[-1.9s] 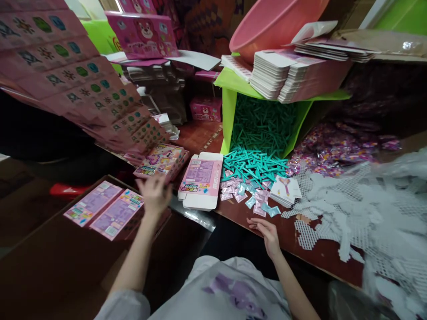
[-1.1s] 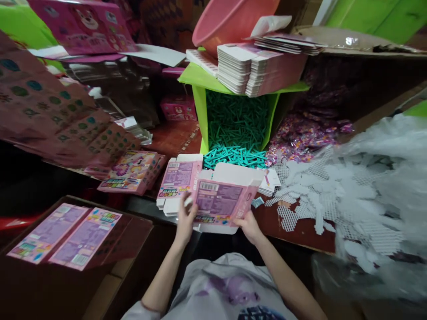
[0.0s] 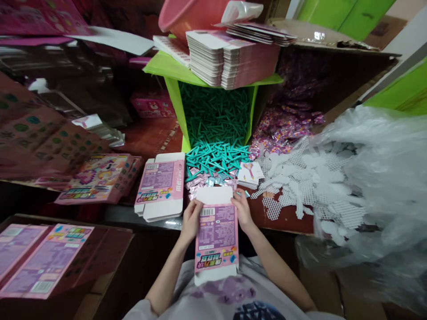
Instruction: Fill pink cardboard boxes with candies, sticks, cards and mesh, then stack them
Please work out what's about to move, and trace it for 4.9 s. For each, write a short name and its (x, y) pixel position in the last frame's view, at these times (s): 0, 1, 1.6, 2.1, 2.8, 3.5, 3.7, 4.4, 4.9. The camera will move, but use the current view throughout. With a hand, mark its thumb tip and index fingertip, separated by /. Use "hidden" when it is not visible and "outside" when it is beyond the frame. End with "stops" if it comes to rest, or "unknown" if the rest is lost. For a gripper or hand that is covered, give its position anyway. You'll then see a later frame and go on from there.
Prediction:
pink cardboard box: (216, 236) (216, 240) (229, 231) (244, 238) (244, 232) (244, 232) (244, 232) (244, 233) (245, 238)
white card with pink print: (250, 172) (250, 172) (257, 167) (250, 206) hidden hidden hidden hidden hidden
teal plastic stick: hidden hidden hidden hidden hidden (225, 191) (236, 204) hidden hidden
clear bag of colorful candies: hidden hidden hidden hidden hidden (278, 144) (279, 145) (286, 132) (240, 181)
white mesh piece: hidden hidden hidden hidden (265, 172) hidden hidden (294, 164) (250, 195)
left hand: (202, 203)/(202, 206) (200, 209)/(202, 209) (263, 259)/(258, 254) (256, 228)/(252, 225) (203, 173)/(200, 170) (224, 182)/(223, 182) (238, 189)/(236, 190) (248, 216)/(248, 207) (237, 196)/(233, 181)
right hand: (232, 198)/(233, 196) (248, 188)/(246, 190) (265, 173)/(264, 175) (256, 201)/(253, 203) (271, 170)/(270, 162) (274, 150)/(279, 150) (276, 150)/(280, 149) (296, 131)/(298, 132) (244, 177)/(246, 177)

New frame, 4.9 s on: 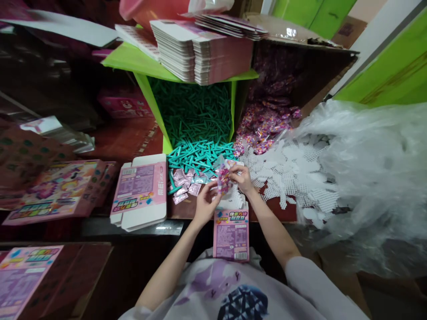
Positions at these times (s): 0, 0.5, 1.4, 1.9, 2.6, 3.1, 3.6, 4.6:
pink cardboard box: (231, 231) (231, 231) (231, 231) (231, 231) (231, 231) (229, 238) (227, 241) (148, 217)
clear bag of colorful candies: (223, 179) (215, 194) (231, 194) (230, 202) (233, 202) hidden hidden hidden
white mesh piece: (235, 192) (237, 200) (242, 206) (243, 207) (243, 204) hidden hidden hidden
left hand: (221, 194)/(216, 179) (211, 193)/(213, 190) (230, 193)/(228, 183) (223, 195)/(224, 198) (223, 196)/(219, 188) (220, 210)/(223, 213) (216, 213)/(218, 202) (117, 249)/(98, 228)
right hand: (227, 175)/(229, 174) (239, 175)/(237, 173) (248, 197)/(245, 196) (247, 197)/(245, 194) (246, 194)/(246, 195) (249, 205)/(247, 200) (238, 212)/(236, 208) (232, 205)/(226, 202)

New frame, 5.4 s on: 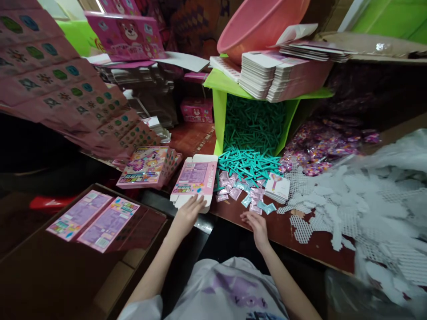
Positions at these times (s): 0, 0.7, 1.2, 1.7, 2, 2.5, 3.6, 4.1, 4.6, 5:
pink cardboard box: (195, 179) (262, 209) (257, 210) (247, 221) (251, 233) (257, 247) (261, 250) (270, 255) (269, 252) (268, 251)
stack of flat pink boxes: (193, 183) (199, 184) (208, 186) stops
left hand: (201, 212)/(211, 206) (196, 198)/(184, 194) (202, 201)/(190, 201) (224, 216)/(236, 216) (237, 220)/(241, 223) (247, 209)/(249, 208) (255, 215)/(249, 223) (310, 280)/(298, 270) unknown
right hand: (248, 214)/(243, 213) (274, 219)/(274, 210) (271, 218)/(270, 211) (260, 228)/(264, 216) (270, 231)/(268, 217) (284, 215)/(277, 224) (276, 220)/(281, 231) (287, 188)/(291, 187) (288, 189)/(290, 188) (291, 190)/(293, 191)

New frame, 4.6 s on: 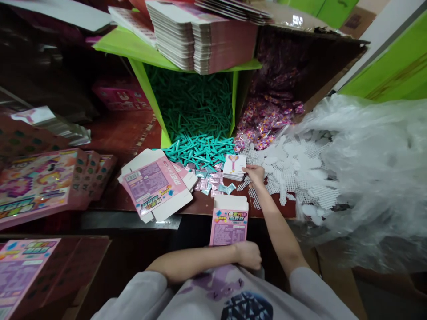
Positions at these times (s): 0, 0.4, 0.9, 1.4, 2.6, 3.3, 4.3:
white card with pink print: (235, 164) (236, 164) (237, 163) (240, 194) hidden hidden hidden
clear bag of colorful candies: hidden hidden hidden hidden hidden (223, 164) (229, 193)
white mesh piece: hidden hidden hidden hidden (245, 137) (235, 162) (225, 199)
right hand: (242, 168)/(245, 167) (245, 169)/(246, 169) (247, 166)/(248, 166) (249, 189)/(249, 191) (250, 136)/(252, 136) (244, 167)/(247, 163) (238, 194)/(243, 184)

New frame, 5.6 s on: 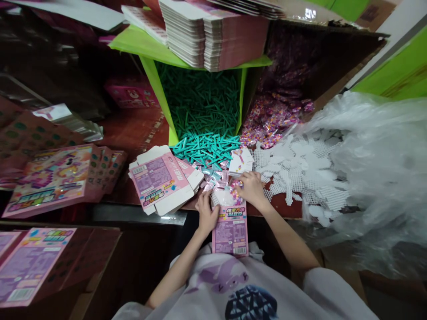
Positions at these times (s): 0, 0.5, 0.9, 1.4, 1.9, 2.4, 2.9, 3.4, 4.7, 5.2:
clear bag of colorful candies: (235, 191) (236, 192) (241, 187) (230, 199) (230, 202) (234, 196) (236, 188) (229, 199) hidden hidden
left hand: (216, 205)/(213, 191) (214, 193)/(210, 184) (222, 192)/(225, 186) (216, 202)/(214, 203) (218, 201)/(218, 202) (219, 202)/(215, 209) (224, 189)/(222, 192) (218, 192)/(222, 197) (222, 203)/(223, 202) (216, 204)/(222, 199)
right hand: (235, 188)/(234, 186) (236, 185)/(236, 181) (244, 180)/(245, 177) (226, 199)/(227, 194) (230, 203)/(233, 203) (238, 194)/(234, 187) (245, 181)/(248, 177) (229, 191)/(224, 194) (231, 205)/(226, 204) (246, 201)/(243, 195)

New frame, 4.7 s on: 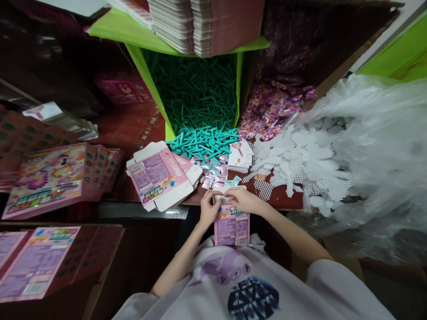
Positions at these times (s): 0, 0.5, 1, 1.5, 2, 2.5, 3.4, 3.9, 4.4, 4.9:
pink cardboard box: (47, 179) (47, 179) (47, 179) (47, 179) (47, 179) (47, 179) (26, 181) (23, 175) stops
pink cardboard box: (232, 222) (233, 220) (234, 221) (232, 221) (232, 223) (221, 225) (19, 180) (23, 175) stops
pink cardboard box: (157, 176) (157, 176) (157, 176) (157, 176) (157, 176) (157, 176) (154, 178) (166, 167) (164, 195) (209, 213)
left hand: (221, 197)/(222, 196) (215, 198)/(221, 193) (219, 197)/(216, 186) (218, 201)/(219, 191) (223, 205)/(224, 204) (209, 226)/(208, 222) (33, 214)/(17, 214) (113, 196)/(81, 196) (136, 215)/(152, 197) (196, 207)/(192, 195)
right hand: (231, 199)/(226, 198) (246, 194)/(242, 188) (243, 200)/(241, 187) (242, 199)/(241, 194) (241, 204)/(242, 202) (248, 199)/(237, 197) (172, 187)/(180, 170) (184, 175)/(191, 163) (188, 199)/(189, 182) (220, 201)/(222, 179)

